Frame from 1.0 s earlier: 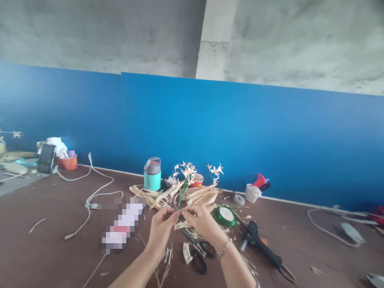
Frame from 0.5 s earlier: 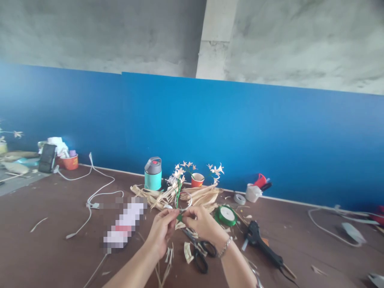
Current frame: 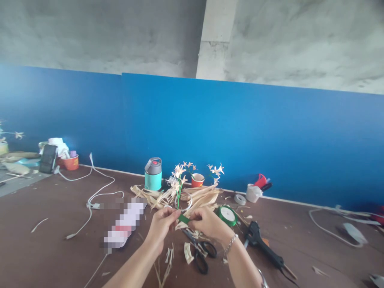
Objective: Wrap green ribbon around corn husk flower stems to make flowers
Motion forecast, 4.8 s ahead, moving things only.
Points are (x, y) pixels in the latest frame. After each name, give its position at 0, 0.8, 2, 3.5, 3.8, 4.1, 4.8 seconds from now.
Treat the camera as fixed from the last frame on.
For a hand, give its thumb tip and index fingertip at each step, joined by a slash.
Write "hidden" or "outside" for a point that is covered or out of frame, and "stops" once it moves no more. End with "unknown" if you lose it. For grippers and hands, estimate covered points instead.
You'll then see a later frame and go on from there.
corn husk flower stem: (179, 190) (190, 192) (195, 193) (181, 188) (175, 190) (172, 189) (182, 192)
green ribbon: (184, 219) (191, 226) (190, 223) (183, 217) (183, 216) (182, 217) (189, 223)
left hand: (182, 211)/(177, 219) (191, 218)/(185, 223) (186, 216)/(183, 223) (181, 209)/(175, 221) (177, 207)/(172, 217) (176, 207)/(170, 216) (183, 212)/(174, 220)
right hand: (192, 226)/(188, 231) (184, 213)/(187, 218) (184, 205)/(184, 211) (188, 220)/(184, 224) (194, 224)/(186, 224) (192, 225)/(189, 228) (187, 214)/(182, 207)

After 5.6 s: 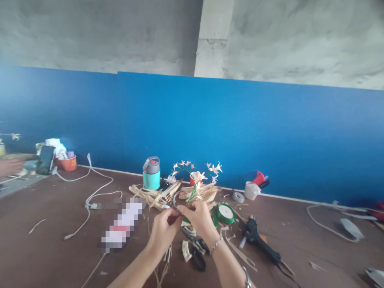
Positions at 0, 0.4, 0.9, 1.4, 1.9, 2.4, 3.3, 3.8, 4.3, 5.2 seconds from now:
corn husk flower stem: (193, 192) (188, 190) (184, 187) (183, 189) (184, 186) (185, 186) (172, 186) (187, 188) (192, 190) (191, 190)
green ribbon: (187, 220) (188, 221) (187, 222) (185, 236) (184, 223) (183, 217) (178, 213) (186, 221) (188, 220) (189, 221)
left hand: (183, 216)/(181, 222) (185, 215)/(180, 224) (186, 215)/(178, 223) (182, 226)/(176, 229) (185, 212)/(179, 217) (183, 212)/(179, 218) (178, 208)/(175, 216) (184, 213)/(177, 221) (186, 214)/(179, 221) (187, 214)/(182, 221)
right hand: (179, 206)/(189, 217) (181, 210)/(180, 215) (179, 208)/(181, 213) (179, 209)/(182, 216) (180, 206)/(180, 211) (181, 207)/(180, 210) (181, 213)/(180, 216) (179, 208)/(178, 210) (181, 204)/(184, 214) (182, 205)/(185, 214)

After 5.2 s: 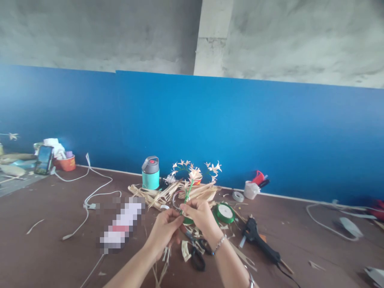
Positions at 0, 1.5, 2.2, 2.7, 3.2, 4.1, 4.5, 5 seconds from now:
corn husk flower stem: (190, 190) (190, 188) (180, 186) (176, 186) (183, 187) (190, 189) (190, 190) (193, 192)
green ribbon: (188, 221) (186, 222) (180, 214) (178, 215) (180, 217) (182, 217) (184, 219) (190, 221)
left hand: (186, 214)/(181, 220) (185, 216)/(184, 221) (180, 210)/(174, 217) (177, 208)/(171, 217) (181, 212)/(175, 218) (182, 214)/(180, 220) (183, 212)/(179, 221) (183, 217)/(179, 223)
right hand: (181, 205)/(184, 214) (180, 209)/(185, 215) (185, 215)/(180, 215) (184, 218)/(180, 220) (184, 218)/(179, 216) (179, 206)/(183, 213) (180, 210)/(177, 206) (185, 200)/(191, 207)

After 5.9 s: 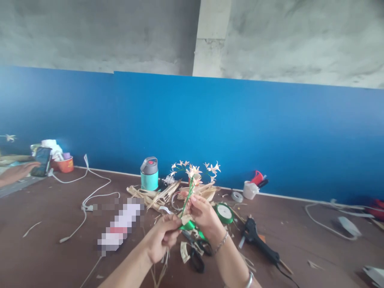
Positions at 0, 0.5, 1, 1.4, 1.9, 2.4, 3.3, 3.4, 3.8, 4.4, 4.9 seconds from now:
corn husk flower stem: (190, 190) (193, 192) (197, 191) (190, 192) (196, 194) (194, 192) (197, 190) (196, 190) (201, 191) (198, 192) (194, 189)
left hand: (183, 222)/(173, 227) (183, 231)/(178, 233) (182, 221)/(179, 228) (181, 219)/(173, 225) (181, 230)/(177, 234) (184, 224)/(177, 228) (181, 218)/(177, 225) (182, 217)/(177, 225) (184, 227)/(176, 231) (180, 220)/(176, 224) (184, 221)/(174, 226)
right hand: (190, 198)/(186, 197) (191, 202)/(194, 208) (191, 194)/(198, 208) (191, 196)/(188, 196) (194, 204)/(195, 204) (191, 196)/(195, 203) (190, 194)/(194, 202) (191, 194)/(194, 201) (194, 203)/(192, 201) (190, 194)/(197, 204) (190, 200)/(188, 196)

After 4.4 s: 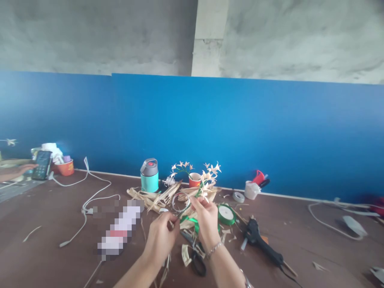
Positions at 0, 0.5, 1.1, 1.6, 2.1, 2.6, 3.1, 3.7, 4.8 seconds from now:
corn husk flower stem: (199, 193) (194, 191) (196, 192) (200, 190) (187, 185) (163, 186) (163, 186) (180, 186) (194, 188)
green ribbon: (191, 222) (190, 227) (185, 233) (190, 219) (186, 215) (181, 212) (196, 205) (214, 197) (193, 217)
left hand: (181, 222)/(177, 226) (185, 223)/(175, 229) (184, 236)/(180, 237) (176, 221)/(177, 225) (178, 212)/(174, 223) (170, 207)/(167, 213) (173, 209)/(170, 217) (182, 215)/(178, 225) (184, 217)/(180, 225)
right hand: (191, 195)/(197, 206) (191, 201)/(188, 197) (193, 204)/(195, 207) (191, 195)/(197, 204) (182, 202)/(177, 204) (196, 215)/(191, 217) (235, 199)/(225, 194) (179, 212)/(177, 217) (190, 194)/(186, 200)

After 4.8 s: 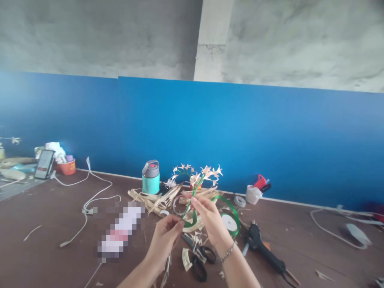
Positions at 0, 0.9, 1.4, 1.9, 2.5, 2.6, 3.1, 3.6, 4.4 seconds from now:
corn husk flower stem: (196, 190) (200, 188) (178, 183) (173, 180) (189, 186) (185, 186) (178, 185) (176, 186) (183, 191)
green ribbon: (194, 220) (192, 219) (196, 212) (195, 212) (211, 202) (211, 203) (208, 205) stops
black scissors: (199, 255) (199, 255) (194, 253) (206, 251) (191, 208) (190, 208) (188, 215) (189, 216) (191, 216)
left hand: (186, 220)/(182, 228) (182, 219)/(180, 227) (174, 209)/(172, 218) (171, 209)/(168, 216) (182, 216)/(177, 227) (184, 218)/(178, 228) (180, 215)/(175, 224) (179, 217)/(175, 225) (181, 219)/(178, 225)
right hand: (192, 197)/(188, 203) (192, 197)/(193, 203) (206, 267)/(196, 250) (205, 264)/(201, 259) (182, 205)/(188, 199) (181, 207)/(187, 202) (180, 219)/(185, 210) (180, 220)/(187, 213) (182, 222)/(188, 215)

